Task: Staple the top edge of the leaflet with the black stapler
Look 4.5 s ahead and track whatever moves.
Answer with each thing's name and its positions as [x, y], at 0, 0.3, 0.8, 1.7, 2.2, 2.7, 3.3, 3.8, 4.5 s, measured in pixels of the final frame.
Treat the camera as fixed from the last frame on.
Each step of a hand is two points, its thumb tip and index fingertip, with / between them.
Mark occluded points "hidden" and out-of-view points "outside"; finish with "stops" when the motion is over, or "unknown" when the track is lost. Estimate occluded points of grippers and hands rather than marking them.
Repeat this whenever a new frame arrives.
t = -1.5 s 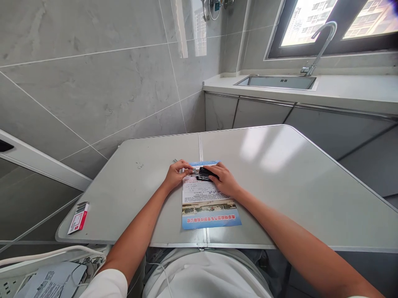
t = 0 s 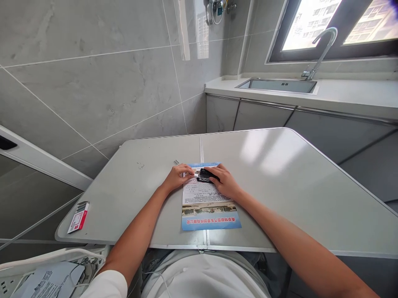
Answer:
black stapler: [206, 175] [206, 175] [203, 182] [202, 179] stops
left hand: [195, 176]/[195, 176] [191, 177]/[193, 178] [199, 186]/[198, 177] [178, 166]/[180, 159] [179, 167]/[181, 161] [179, 167]/[181, 162] [194, 186]/[197, 178] [193, 185]/[195, 177] [194, 187]/[193, 179]
right hand: [210, 177]/[203, 168] [211, 177]/[202, 168] [205, 183]/[196, 175] [203, 181]/[196, 171] [210, 222]/[191, 218] unknown

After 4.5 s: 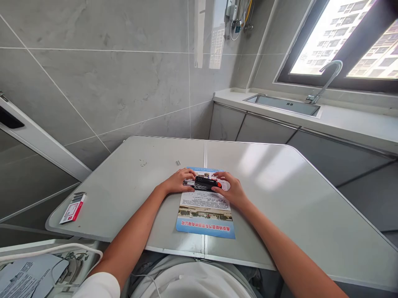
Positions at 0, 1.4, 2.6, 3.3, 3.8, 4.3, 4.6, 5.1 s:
left hand: [195, 191]/[194, 183] [198, 186]/[199, 177] [190, 170]/[195, 172] [182, 165]/[184, 162] [195, 172]/[198, 168] [200, 180]/[204, 175] [182, 164]/[184, 164] [177, 168]/[182, 168]
right hand: [212, 187]/[215, 180] [209, 186]/[205, 179] [208, 190]/[199, 191] [209, 187]/[206, 175] [206, 185]/[205, 177] [206, 185]/[198, 186] [231, 163]/[229, 167] [235, 163]/[234, 165]

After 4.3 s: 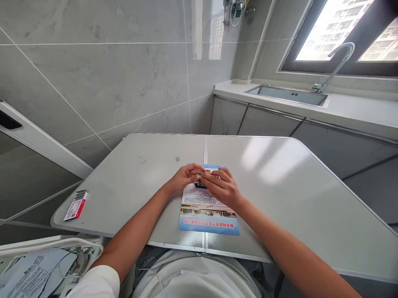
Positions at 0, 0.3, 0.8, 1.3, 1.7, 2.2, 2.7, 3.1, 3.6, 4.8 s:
black stapler: [203, 182] [210, 182] [210, 182] [207, 182] [208, 180] [208, 179] [207, 179] [212, 178] [208, 183] [233, 167]
left hand: [199, 175]/[203, 170] [181, 160]/[183, 160] [176, 164]/[182, 164] [178, 164]/[178, 164] [188, 160]/[192, 159] [194, 174]/[196, 171] [197, 183]/[199, 180] [193, 180]/[194, 181] [202, 185]/[198, 179] [203, 189]/[208, 176]
right hand: [205, 181]/[198, 181] [231, 158]/[229, 161] [235, 158]/[235, 160] [203, 186]/[201, 175] [204, 185]/[204, 175] [205, 184]/[204, 175] [206, 184]/[204, 175] [209, 181]/[209, 173] [205, 187]/[205, 178] [232, 169]/[227, 160]

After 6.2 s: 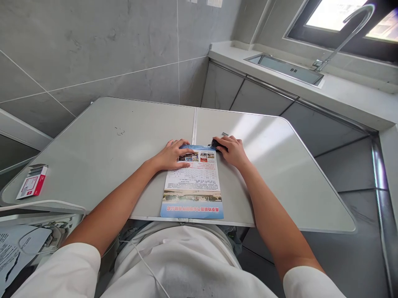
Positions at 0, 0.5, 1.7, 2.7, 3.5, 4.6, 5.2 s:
black stapler: [218, 145] [218, 144] [218, 144] [218, 145] [217, 145] [186, 170] [184, 174]
blue and white printed leaflet: [192, 180] [192, 179] [191, 179] [192, 180] [192, 179] [188, 187] [188, 191]
left hand: [189, 165]/[195, 154] [189, 165]/[195, 154] [189, 166]/[195, 154] [189, 165]/[194, 154] [189, 165]/[194, 154] [187, 143]/[194, 141] [198, 154]/[205, 154]
right hand: [219, 146]/[212, 140] [219, 145]/[212, 139] [219, 146]/[212, 140] [219, 146]/[211, 141] [221, 146]/[213, 140] [192, 177]/[188, 170] [190, 179]/[185, 173]

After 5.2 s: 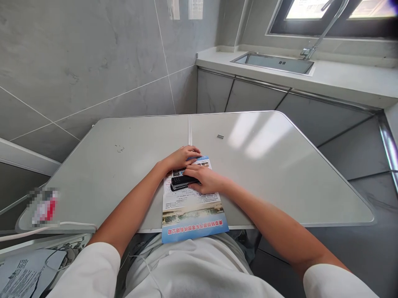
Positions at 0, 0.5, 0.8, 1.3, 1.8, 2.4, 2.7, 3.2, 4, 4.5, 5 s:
black stapler: [185, 181] [184, 182] [188, 178] [229, 166] [230, 166] [214, 182] [211, 181] [202, 185] [176, 176] [155, 171] [150, 170]
blue and white printed leaflet: [192, 198] [192, 198] [194, 195] [232, 182] [234, 182] [222, 198] [219, 197] [209, 200] [183, 191] [161, 185] [153, 184]
left hand: [196, 160]/[203, 158] [189, 156]/[189, 159] [172, 138]/[174, 141] [162, 134]/[167, 137] [161, 135]/[166, 137] [162, 135]/[167, 138] [163, 135]/[167, 138] [163, 135]/[166, 138] [148, 129]/[151, 133] [115, 137]/[119, 142] [108, 136]/[112, 141]
right hand: [190, 186]/[185, 181] [190, 186]/[184, 181] [194, 183]/[187, 178] [231, 172]/[227, 165] [218, 149]/[213, 140] [198, 158]/[189, 150] [198, 154]/[190, 151] [190, 152]/[184, 152] [174, 143]/[172, 138] [164, 140]/[165, 142] [167, 163]/[156, 156]

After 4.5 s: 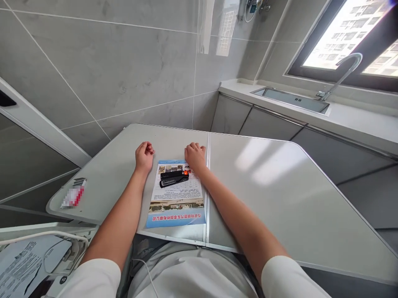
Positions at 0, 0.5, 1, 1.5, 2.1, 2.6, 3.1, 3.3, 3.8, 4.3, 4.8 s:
black stapler: [174, 178] [169, 176] [169, 175] [169, 175] [169, 175] [188, 180] [202, 183] [204, 184] [203, 184] [203, 180] [204, 180]
blue and white printed leaflet: [177, 193] [170, 190] [170, 190] [169, 190] [168, 191] [188, 195] [206, 198] stops
left hand: [148, 142]/[149, 146] [143, 140]/[144, 144] [151, 146]/[147, 153] [158, 159]/[153, 162] [157, 159]/[150, 162] [158, 160]/[152, 163] [167, 161]/[158, 163] [179, 166]/[169, 167] [188, 176]/[179, 175] [187, 177]/[178, 176] [187, 172]/[177, 171]
right hand: [187, 151]/[185, 153] [185, 172]/[176, 164] [192, 162]/[193, 159] [186, 167]/[189, 162] [190, 183]/[188, 173] [209, 190]/[205, 191] [224, 192]/[223, 194] [227, 193]/[225, 195] [205, 185]/[203, 177] [213, 184]/[214, 180] [212, 184]/[213, 177]

